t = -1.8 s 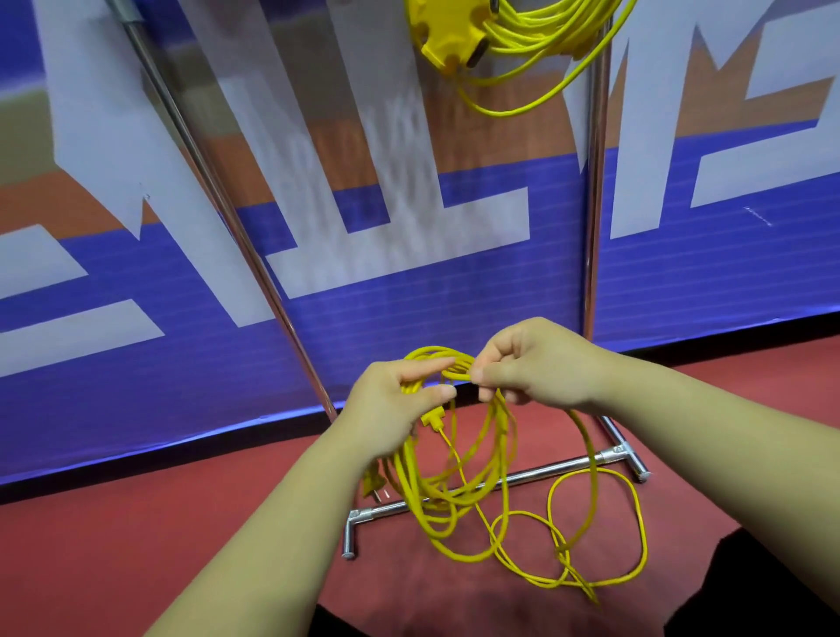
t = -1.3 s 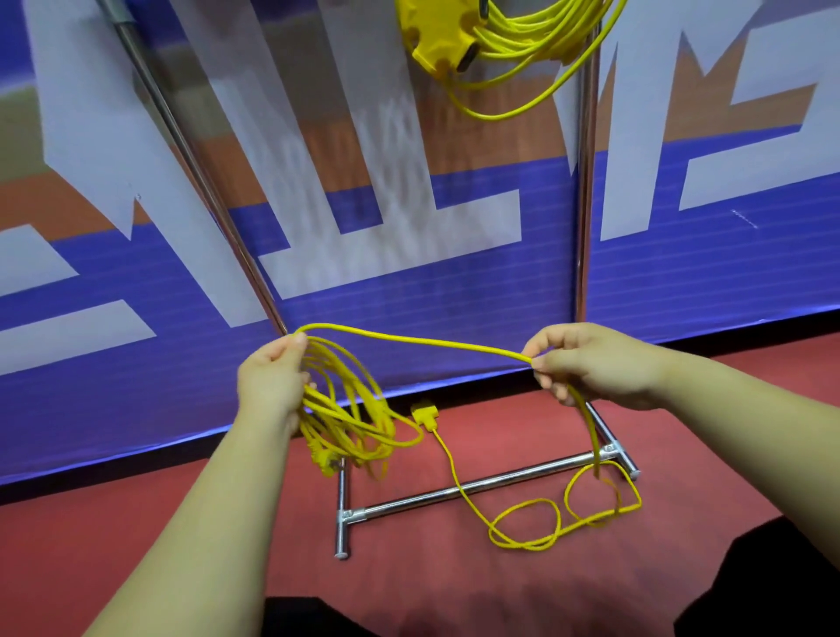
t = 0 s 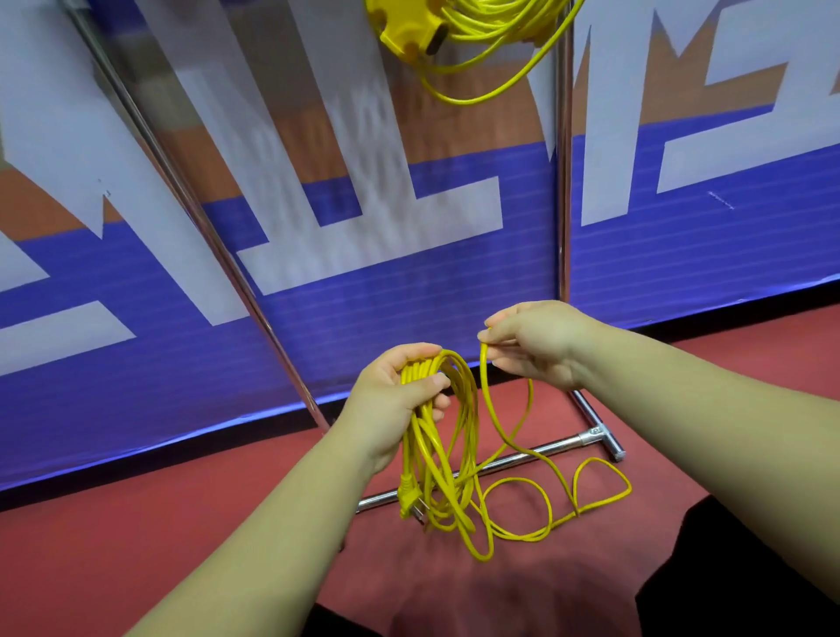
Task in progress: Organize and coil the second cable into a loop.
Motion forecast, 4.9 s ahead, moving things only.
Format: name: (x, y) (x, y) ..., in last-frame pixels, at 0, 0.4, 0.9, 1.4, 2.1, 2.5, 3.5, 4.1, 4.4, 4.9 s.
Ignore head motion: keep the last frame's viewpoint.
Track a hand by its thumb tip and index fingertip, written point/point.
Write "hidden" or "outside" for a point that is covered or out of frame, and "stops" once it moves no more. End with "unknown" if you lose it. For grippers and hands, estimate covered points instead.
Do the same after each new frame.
yellow extension cord: (446, 460) (461, 446) (398, 396) (340, 414) (320, 419) (394, 456) (332, 435) (404, 456) (353, 412) (344, 434)
left hand: (445, 380)/(440, 352) (477, 383)/(455, 347) (369, 314)/(354, 278) (285, 331)/(271, 311) (283, 328)/(283, 318) (422, 363)/(423, 357) (331, 337)/(328, 326) (418, 365)/(425, 363) (320, 319)/(327, 317) (308, 338)/(314, 333)
right hand: (481, 336)/(484, 327) (461, 324)/(466, 321) (413, 416)/(420, 395) (425, 378)/(425, 374) (469, 367)/(471, 373) (456, 345)/(457, 347) (483, 332)/(477, 341) (449, 351)/(441, 362) (485, 342)/(477, 341) (492, 336)/(495, 346)

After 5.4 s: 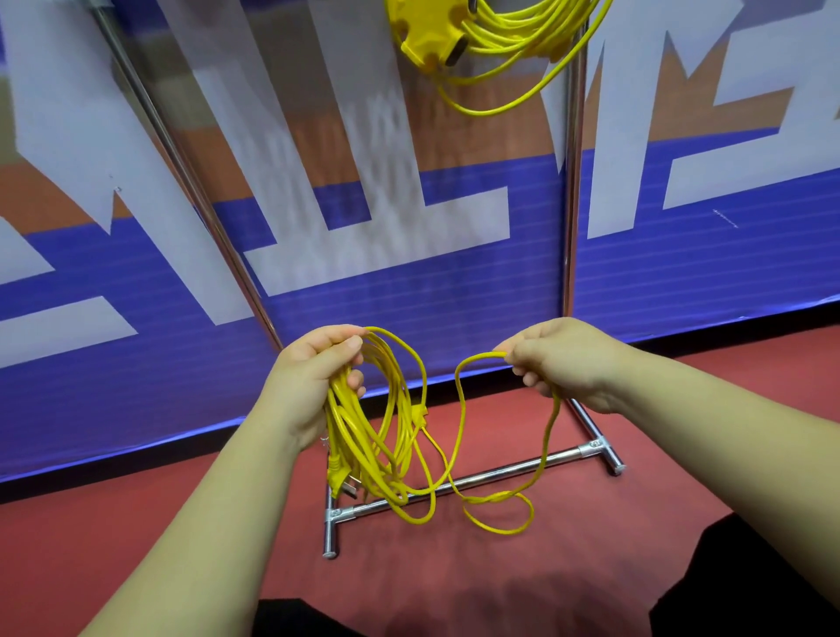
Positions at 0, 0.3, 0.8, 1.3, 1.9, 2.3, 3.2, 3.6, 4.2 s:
yellow extension cord: (383, 440) (394, 445) (441, 456) (443, 445) (389, 397) (364, 432) (375, 413) (362, 414) (341, 449)
left hand: (359, 342)/(366, 334) (388, 360)/(395, 345) (424, 365)/(437, 331) (426, 344)/(437, 362) (334, 319)/(325, 299) (367, 349)/(372, 339) (373, 329)/(373, 329) (328, 325)/(330, 322) (333, 356)/(328, 356)
right hand: (512, 359)/(497, 363) (512, 349)/(505, 355) (497, 333)/(494, 317) (453, 379)/(454, 356) (446, 391)/(448, 375) (465, 372)/(468, 359) (481, 391)/(480, 372) (489, 402)/(483, 394) (482, 387)/(479, 385)

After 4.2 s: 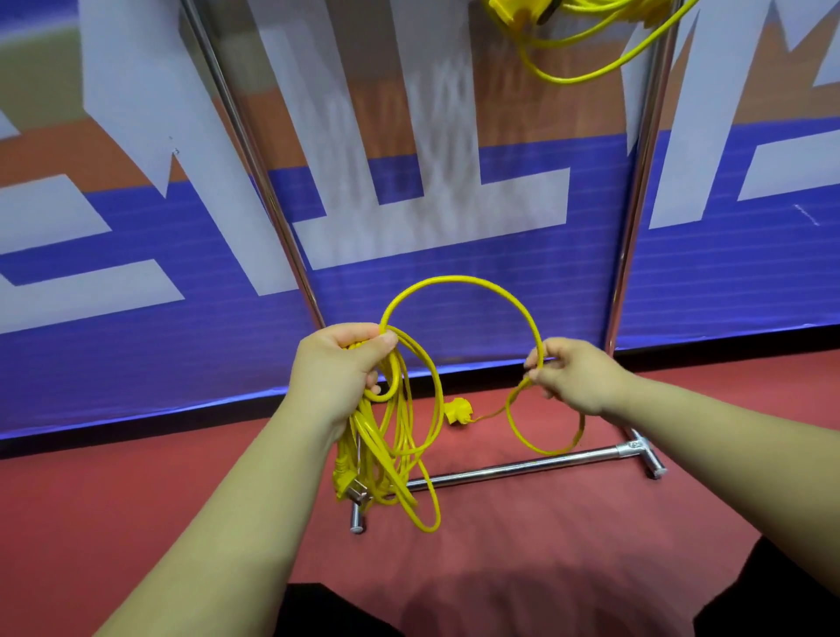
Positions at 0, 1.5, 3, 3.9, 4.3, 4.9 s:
yellow extension cord: (391, 427) (493, 449) (469, 451) (502, 460) (494, 465) (499, 473)
left hand: (391, 332)/(385, 332) (518, 379)/(508, 390) (492, 371)/(480, 381) (517, 382)/(516, 398) (519, 399)/(523, 404) (522, 415)/(509, 428)
right hand: (536, 376)/(533, 373) (549, 298)/(583, 298) (544, 360)/(547, 347) (568, 336)/(569, 332) (537, 348)/(525, 349) (534, 382)/(530, 380)

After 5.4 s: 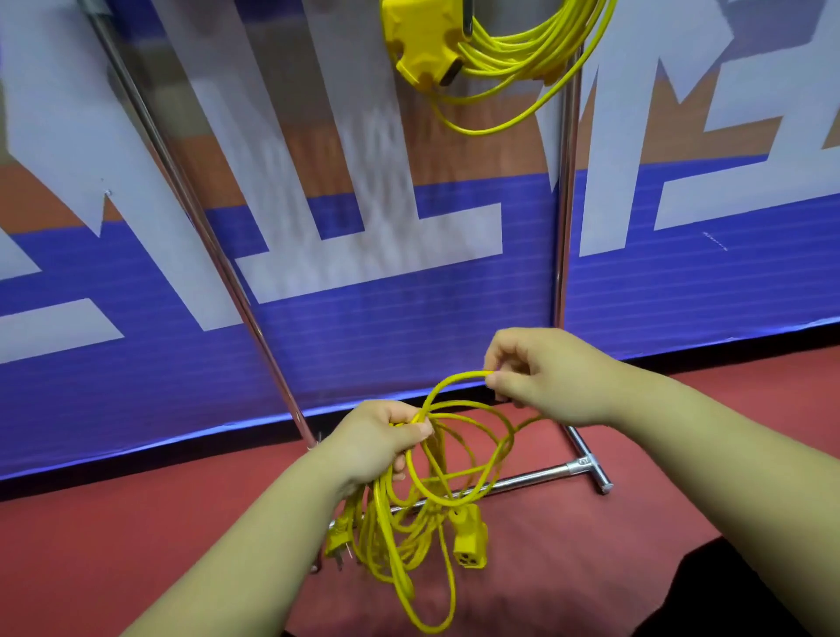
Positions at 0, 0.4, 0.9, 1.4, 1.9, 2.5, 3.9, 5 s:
yellow extension cord: (417, 499) (416, 502) (421, 516) (418, 498) (364, 474) (354, 485) (353, 445) (281, 456)
left hand: (431, 425)/(433, 435) (433, 441)/(437, 439) (461, 462)/(453, 475) (423, 417)/(430, 406) (368, 387)/(370, 371) (364, 393)/(374, 389) (319, 358)/(328, 347) (220, 366)/(221, 350)
right hand: (488, 377)/(490, 375) (447, 368)/(442, 371) (471, 399)/(454, 369) (479, 348)/(479, 360) (532, 454)/(521, 468) (495, 448)/(517, 437) (407, 483)/(396, 453) (413, 424)/(413, 430)

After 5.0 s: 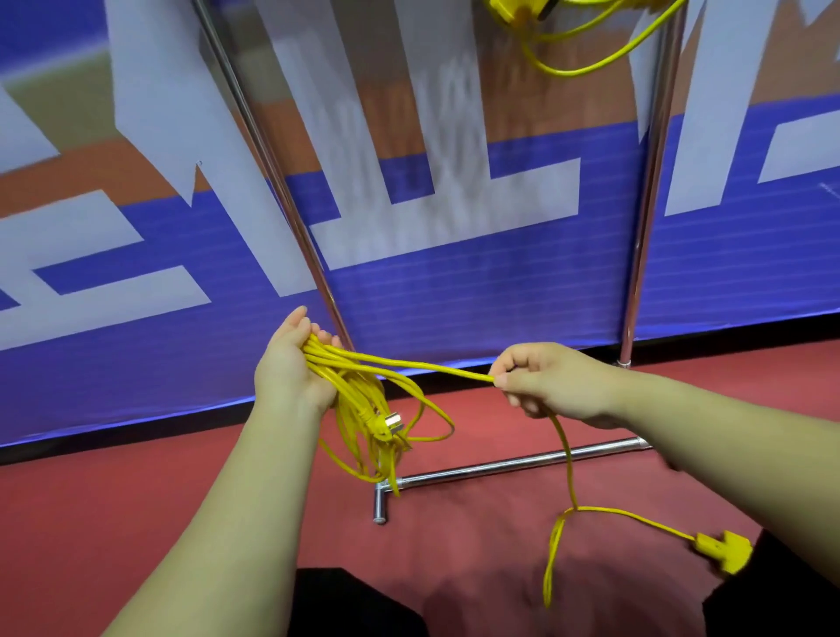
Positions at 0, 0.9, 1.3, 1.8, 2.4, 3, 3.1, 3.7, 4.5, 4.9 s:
yellow extension cord: (370, 407) (463, 431) (404, 397) (420, 449) (439, 396) (365, 399) (368, 401) (439, 418) (518, 443) (516, 437)
left hand: (311, 322)/(311, 308) (484, 354)/(487, 354) (372, 305)/(376, 305) (451, 354)/(452, 347) (419, 307)/(426, 308) (336, 312)/(332, 293) (338, 313)/(340, 298) (428, 336)/(440, 323) (517, 386)/(522, 369) (521, 377)/(517, 350)
right hand: (497, 382)/(497, 388) (520, 348)/(518, 346) (542, 340)/(542, 350) (500, 364)/(504, 374) (535, 338)/(520, 326) (579, 353)/(571, 358) (576, 358)/(575, 365) (565, 371)/(553, 361) (541, 344)/(544, 335) (531, 326)/(541, 323)

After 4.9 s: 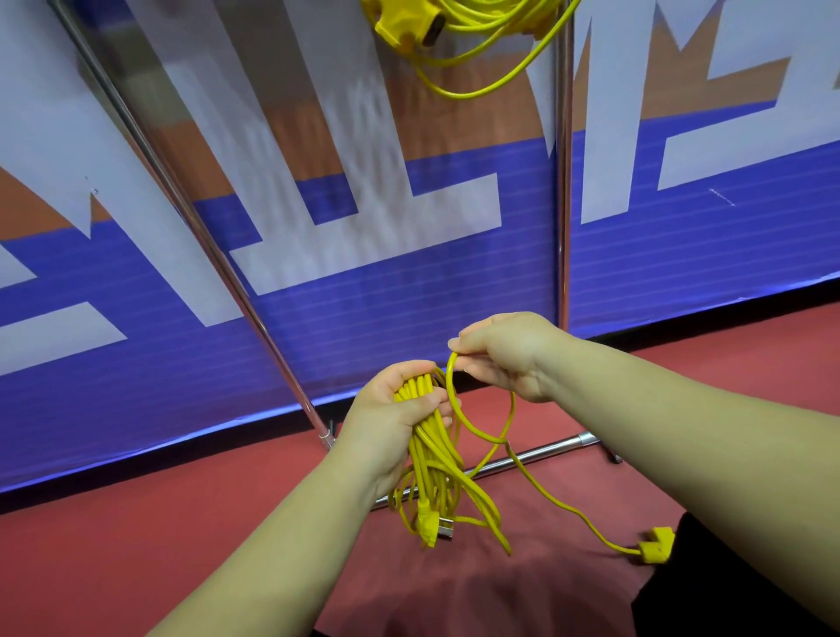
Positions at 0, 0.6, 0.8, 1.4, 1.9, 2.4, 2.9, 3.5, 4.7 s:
yellow extension cord: (440, 460) (393, 409) (368, 411) (332, 460) (390, 487) (330, 395) (286, 427) (340, 446) (436, 414)
left hand: (441, 398)/(437, 370) (365, 344)/(357, 322) (322, 332)/(311, 319) (363, 379)/(362, 380) (428, 402)/(418, 408) (277, 312)/(279, 318) (251, 341)/(246, 328) (323, 384)/(319, 361) (375, 365)/(368, 308)
right hand: (448, 345)/(458, 340) (429, 413)/(433, 399) (431, 435)/(429, 422) (413, 386)/(415, 375) (426, 380)/(435, 366) (432, 388)/(440, 380) (460, 409)/(458, 415) (481, 454)/(483, 453) (459, 341)/(467, 309)

